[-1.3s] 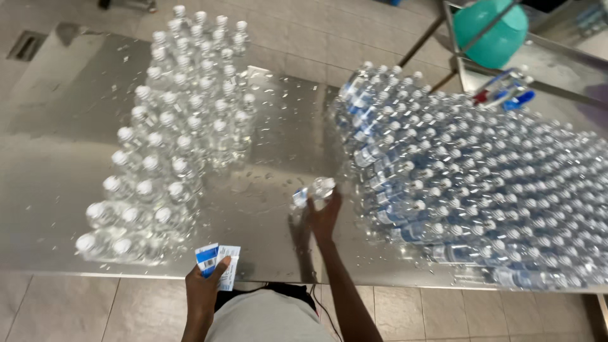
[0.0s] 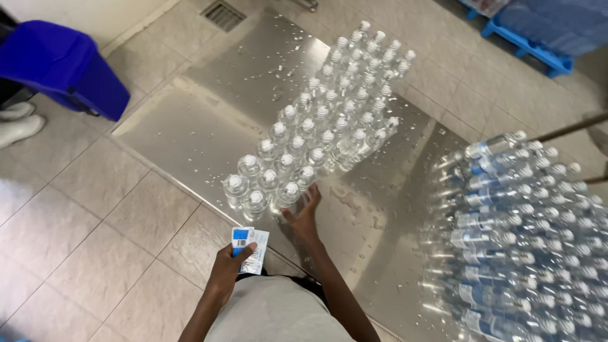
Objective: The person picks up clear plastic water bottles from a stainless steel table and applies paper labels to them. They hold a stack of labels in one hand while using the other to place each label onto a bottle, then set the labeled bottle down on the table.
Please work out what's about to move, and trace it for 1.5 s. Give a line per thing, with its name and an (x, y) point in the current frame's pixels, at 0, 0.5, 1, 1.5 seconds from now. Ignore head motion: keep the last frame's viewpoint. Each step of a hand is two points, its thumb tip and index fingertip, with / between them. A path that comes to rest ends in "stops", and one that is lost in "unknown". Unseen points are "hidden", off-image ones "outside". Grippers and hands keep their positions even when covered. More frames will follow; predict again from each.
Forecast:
stack of blue and white paper labels: (250, 249) (279, 247) (297, 250) (286, 249)
left hand: (255, 246)/(258, 246) (285, 247)/(283, 247) (305, 247)/(295, 255) (292, 244)/(290, 248)
right hand: (281, 208)/(314, 184) (294, 193)/(309, 178) (294, 191)/(305, 174) (298, 198)/(310, 185)

